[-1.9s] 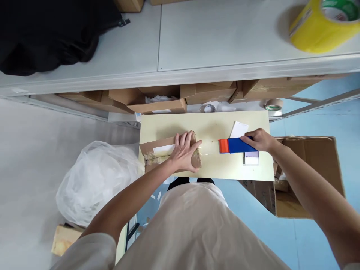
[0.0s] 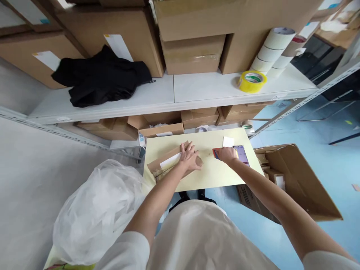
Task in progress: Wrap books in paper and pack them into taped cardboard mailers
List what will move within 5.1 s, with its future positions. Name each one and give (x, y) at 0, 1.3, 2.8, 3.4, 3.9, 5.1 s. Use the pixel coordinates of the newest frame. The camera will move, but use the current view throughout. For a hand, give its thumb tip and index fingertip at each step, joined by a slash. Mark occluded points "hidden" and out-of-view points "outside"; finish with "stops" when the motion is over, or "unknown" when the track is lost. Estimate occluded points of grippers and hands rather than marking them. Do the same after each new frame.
brown cardboard mailer box: (172, 160) (175, 166) (178, 157) (181, 155) (193, 149) (190, 160)
blue and orange tape dispenser: (222, 154) (224, 161) (224, 161) (223, 162) (224, 154) (223, 183)
left hand: (199, 168)/(201, 155) (164, 181)/(157, 175) (162, 156)/(152, 144) (196, 163)/(197, 141) (206, 146)/(202, 135) (199, 155)/(199, 154)
right hand: (217, 153)/(220, 155) (205, 172)/(203, 150) (197, 156)/(199, 150) (217, 168)/(219, 170) (232, 154)/(233, 163) (224, 180)/(220, 184)

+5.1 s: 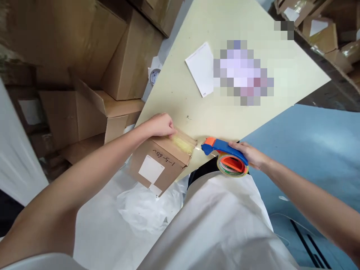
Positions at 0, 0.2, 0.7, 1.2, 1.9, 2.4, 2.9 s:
brown cardboard mailer box: (162, 160) (163, 161) (159, 165) (155, 170) (160, 170) (161, 163) (154, 149)
blue and orange tape dispenser: (226, 154) (220, 159) (217, 163) (198, 160) (178, 130) (223, 173) (186, 127)
right hand: (228, 143)/(224, 152) (221, 148)/(217, 157) (218, 154)/(213, 160) (203, 150)/(196, 154) (181, 138)/(175, 114) (234, 179)/(216, 156) (196, 141)/(183, 122)

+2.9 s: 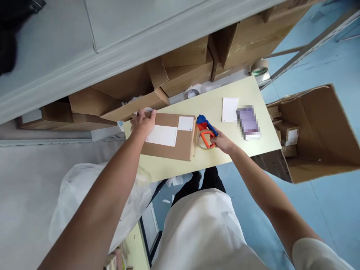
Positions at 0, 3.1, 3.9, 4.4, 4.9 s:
brown cardboard mailer box: (167, 136) (165, 137) (160, 139) (163, 141) (163, 144)
blue and orange tape dispenser: (206, 132) (197, 159) (204, 129) (211, 125) (216, 126)
left hand: (154, 111)/(144, 111) (170, 115)/(148, 103) (182, 137)/(173, 113) (185, 143)/(178, 118) (186, 135)/(173, 115)
right hand: (211, 143)/(205, 128) (196, 170)/(204, 150) (213, 139)/(204, 123) (209, 121)/(199, 122) (225, 127)/(207, 117)

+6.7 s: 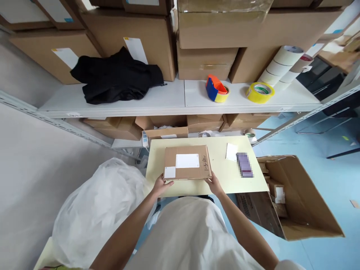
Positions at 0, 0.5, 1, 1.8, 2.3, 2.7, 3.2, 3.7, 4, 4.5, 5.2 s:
brown cardboard mailer box: (187, 163) (192, 162) (194, 161) (193, 162) (191, 163) (191, 165) (194, 167) stops
white adhesive label: (231, 151) (231, 151) (231, 151) (231, 151) (231, 151) (230, 152) (226, 150) (225, 150) (225, 150) (222, 147) (220, 146)
left hand: (174, 183)/(170, 174) (167, 168)/(165, 166) (172, 161)/(170, 164) (175, 170)/(173, 169) (182, 167)/(179, 160) (222, 160)/(223, 156) (222, 153)/(219, 150) (220, 155)/(221, 149) (224, 150)/(219, 146) (222, 143)/(222, 141) (227, 145)/(229, 148)
right hand: (205, 177)/(205, 168) (212, 160)/(211, 158) (212, 162)/(213, 159) (217, 164)/(215, 159) (222, 164)/(219, 160) (232, 161)/(227, 155) (226, 158)/(223, 157) (225, 156)/(222, 155) (225, 156)/(223, 157) (222, 157)/(221, 154) (223, 148)/(222, 150)

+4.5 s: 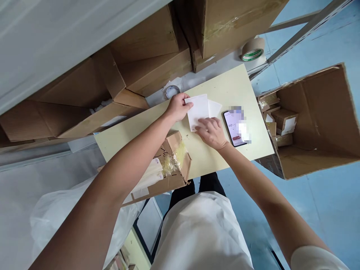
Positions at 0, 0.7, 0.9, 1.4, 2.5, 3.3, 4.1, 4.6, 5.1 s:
white adhesive label: (197, 110) (191, 114) (187, 114) (174, 111) (118, 232) outside outside outside outside
left hand: (193, 105)/(193, 101) (198, 115)/(202, 118) (194, 112)/(196, 116) (183, 97)/(184, 101) (95, 249)/(109, 226) outside outside outside outside
right hand: (196, 134)/(195, 128) (194, 120)/(195, 120) (196, 119)/(195, 122) (201, 121)/(199, 120) (156, 220)/(166, 195) outside outside outside outside

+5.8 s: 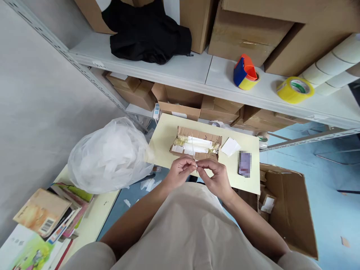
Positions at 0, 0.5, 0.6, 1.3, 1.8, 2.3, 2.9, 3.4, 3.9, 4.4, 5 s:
white adhesive label: (194, 150) (205, 153) (206, 153) (209, 142) (201, 136) (200, 133) (202, 140) (219, 141) (215, 148) (200, 139) (201, 154)
label backing paper: hidden hidden hidden hidden hidden hidden (191, 132) (172, 107) hidden hidden hidden
left hand: (197, 166)/(196, 169) (209, 169)/(208, 171) (212, 169)/(210, 170) (212, 158)/(210, 163) (203, 152)/(202, 156) (201, 150)/(199, 154) (182, 136)/(178, 139) (171, 109)/(169, 111) (174, 97)/(175, 96) (201, 148)/(203, 149) (188, 150)/(188, 151)
right hand: (199, 169)/(195, 168) (213, 169)/(208, 168) (215, 169)/(210, 168) (215, 163)/(210, 160) (207, 154)/(203, 152) (203, 150)/(201, 151) (213, 142)/(211, 147) (227, 149)/(226, 154) (223, 153)/(221, 156) (210, 145)/(208, 148) (218, 155)/(217, 159)

